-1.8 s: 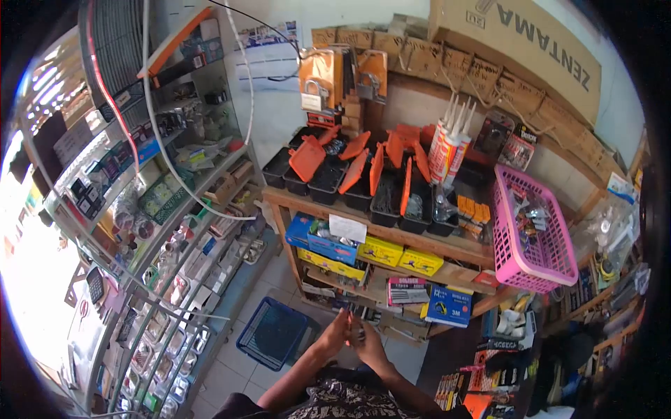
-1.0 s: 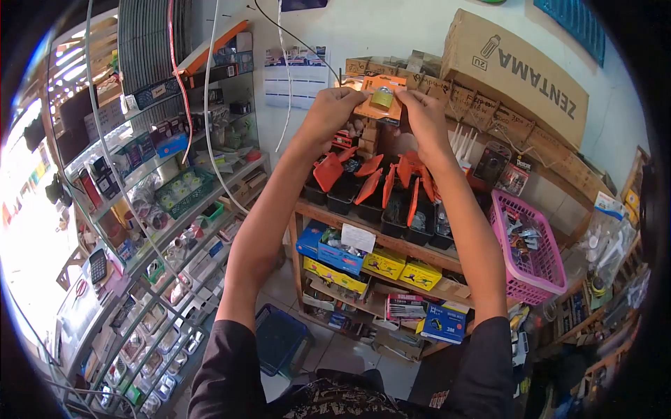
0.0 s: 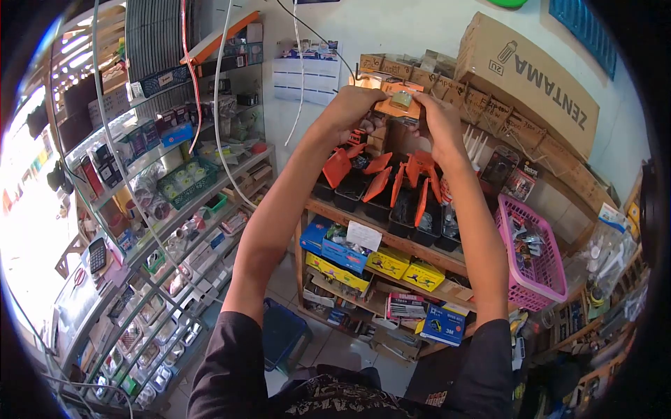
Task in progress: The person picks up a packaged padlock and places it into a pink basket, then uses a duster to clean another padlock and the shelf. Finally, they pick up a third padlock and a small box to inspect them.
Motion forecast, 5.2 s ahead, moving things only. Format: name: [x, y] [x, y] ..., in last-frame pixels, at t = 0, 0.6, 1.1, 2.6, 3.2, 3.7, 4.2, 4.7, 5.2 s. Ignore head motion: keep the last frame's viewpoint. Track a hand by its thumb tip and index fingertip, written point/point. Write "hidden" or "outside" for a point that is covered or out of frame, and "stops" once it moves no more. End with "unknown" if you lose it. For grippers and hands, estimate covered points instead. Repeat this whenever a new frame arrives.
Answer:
brass padlock on orange card: [401, 102] [441, 103] [440, 110] [426, 108] stops
brass padlock on orange card: hidden hidden hidden hidden hidden hidden [515, 238] [527, 246] [555, 258]
left hand: [387, 95]/[385, 107] [427, 92]/[428, 105] [428, 99]/[428, 114] [418, 134]/[418, 143] [497, 202]/[493, 209] [515, 238]/[519, 236] [516, 224]/[517, 223] [516, 220]/[517, 216] [514, 228]/[517, 226]
right hand: [418, 93]/[408, 101] [460, 98]/[449, 100] [457, 104]/[449, 107] [446, 143]/[450, 142] [535, 229]/[535, 234] [513, 245]/[515, 250] [516, 240]/[515, 247] [534, 250]/[534, 251] [565, 260]/[564, 261]

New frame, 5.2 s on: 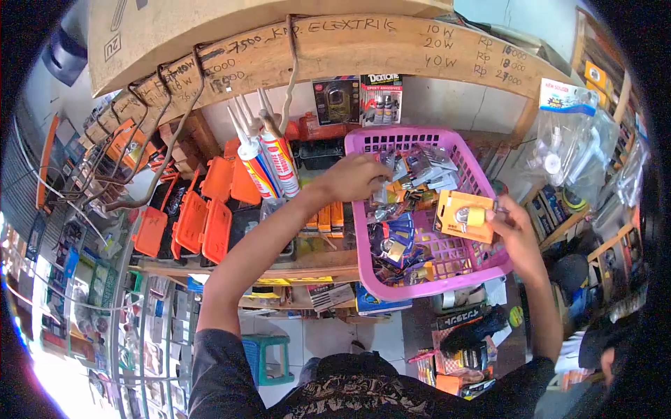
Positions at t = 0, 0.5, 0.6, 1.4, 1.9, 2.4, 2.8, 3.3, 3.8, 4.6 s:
brass padlock on orange card: [467, 217] [365, 333] [344, 332] [326, 332] [280, 332] [256, 332] [238, 331] [215, 329] [172, 309] [196, 300]
black feather duster: [475, 329] [475, 329] [475, 329] [470, 333] [470, 336] [219, 306] [212, 316] [224, 306] [291, 327] [203, 328]
left hand: [376, 187]/[384, 178] [354, 348]/[353, 323] [355, 340]/[354, 323] [321, 325]/[336, 321] [258, 319]/[285, 313] [218, 322]/[243, 307] [219, 325]/[231, 312] [193, 314]/[211, 311] [152, 303]/[168, 290] [181, 307]/[191, 291]
right hand: [488, 217]/[489, 215] [377, 347]/[379, 327] [359, 346]/[361, 328] [429, 342]/[425, 342] [404, 371]/[393, 366] [278, 369]/[289, 374] [271, 373]/[278, 376] [275, 364]/[281, 369] [316, 382]/[321, 387] [269, 370]/[281, 375]

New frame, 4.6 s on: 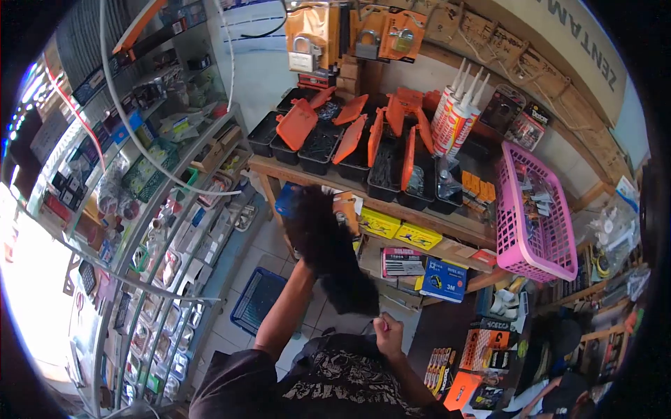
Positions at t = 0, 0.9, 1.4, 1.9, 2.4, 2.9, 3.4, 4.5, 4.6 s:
brass padlock on orange card: [346, 215] [337, 210] [341, 212] [341, 213] [332, 214] hidden hidden [320, 233] [326, 240]
black feather duster: [329, 249] [376, 242] [380, 237] [379, 235] [366, 244] [363, 236] [373, 239] [428, 304] [485, 315]
left hand: [325, 216]/[338, 203] [333, 199]/[360, 193] [321, 187]/[354, 183] [322, 188]/[356, 183] [312, 191]/[349, 185] [342, 213]/[370, 209] [343, 242]/[365, 237] [284, 220]/[323, 204] [294, 225]/[329, 213]
right hand: [378, 315]/[382, 324] [395, 318]/[396, 329] [397, 313]/[400, 326] [391, 313]/[395, 323] [389, 317]/[392, 324] [382, 309]/[385, 322] [390, 310]/[390, 321] [424, 351]/[420, 359] [432, 358]/[425, 361]

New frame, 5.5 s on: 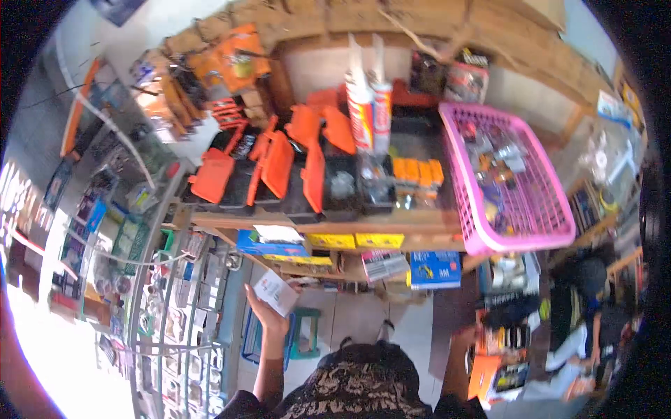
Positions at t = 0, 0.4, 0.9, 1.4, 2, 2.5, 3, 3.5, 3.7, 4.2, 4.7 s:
brass padlock on orange card: [276, 293] [316, 300] [313, 254] [163, 110] [156, 104] [219, 86] [242, 60] stops
left hand: [243, 287]/[273, 273] [295, 289]/[316, 280] [282, 254]/[291, 247] [131, 117]/[152, 143] [117, 99]/[142, 108] [196, 94]/[212, 113] [219, 77]/[223, 83] [307, 170]/[297, 162] [397, 183]/[387, 175] [497, 178]/[499, 166] [486, 177]/[476, 164]
right hand: [467, 322]/[468, 323] [395, 325]/[400, 317] [323, 249]/[326, 245] [177, 75]/[168, 88] [178, 65]/[167, 83] [230, 64]/[237, 84] [249, 47]/[271, 57] [364, 252]/[363, 235] [458, 272]/[451, 256] [497, 172]/[499, 167] [488, 165]/[486, 168]

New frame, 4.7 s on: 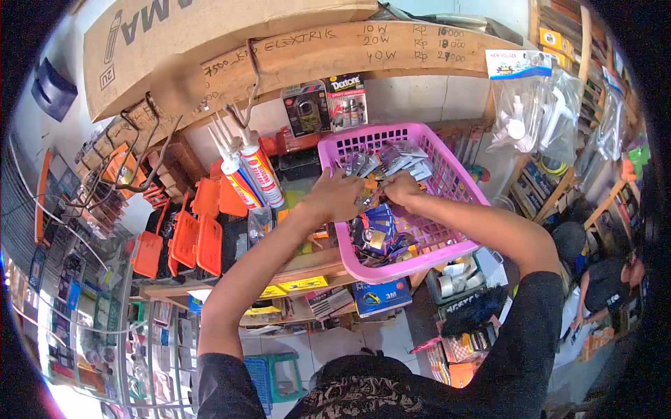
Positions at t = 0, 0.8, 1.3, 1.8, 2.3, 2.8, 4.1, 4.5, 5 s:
brass padlock on orange card: [372, 189] [394, 155] [382, 231] [315, 328] [295, 338] [274, 337] hidden hidden hidden
black feather duster: [474, 311] [474, 311] [474, 311] [474, 311] [474, 311] [476, 302] [223, 313] [233, 309] [247, 304]
left hand: [366, 205]/[354, 195] [363, 199]/[356, 189] [354, 250]/[373, 231] [304, 318]/[317, 323] [283, 326]/[291, 323] [255, 327]/[274, 320] [176, 328]/[195, 310] [182, 317]/[201, 302] [165, 311]/[186, 289]
right hand: [382, 186]/[383, 189] [414, 152]/[414, 159] [399, 265]/[399, 263] [418, 328]/[432, 327] [427, 323]/[425, 324] [409, 332]/[415, 328] [264, 373]/[271, 364] [272, 371]/[278, 372] [281, 369]/[288, 374]

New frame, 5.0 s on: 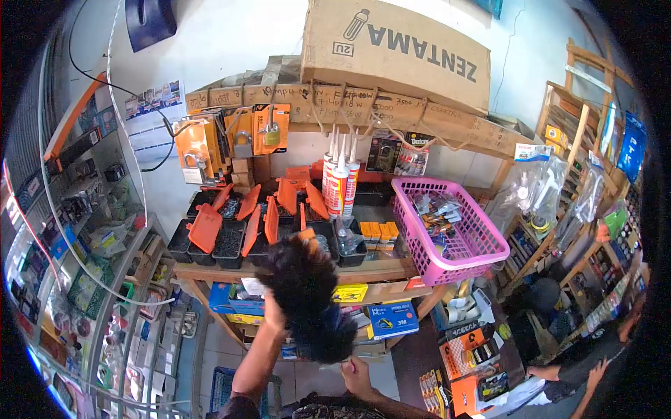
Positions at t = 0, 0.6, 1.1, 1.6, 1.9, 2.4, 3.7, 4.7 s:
brass padlock on orange card: hidden [301, 264] [291, 244] [286, 267] [284, 278] [255, 261] [276, 278] [258, 249]
black feather duster: [308, 300] [341, 270] [332, 274] [325, 243] [304, 250] [295, 256] [304, 263] [299, 275]
left hand: [274, 277]/[304, 258] [291, 246]/[313, 232] [281, 238]/[305, 224] [295, 251]/[308, 241] [274, 250]/[296, 247] [237, 235]/[260, 224] [258, 255]/[277, 250] [232, 232]/[266, 212]
right hand: [343, 362]/[345, 368] [361, 341]/[360, 349] [356, 341]/[356, 350] [376, 314]/[379, 321] [368, 314]/[373, 315] [358, 320]/[361, 320] [347, 344]/[338, 349] [356, 340]/[358, 344]

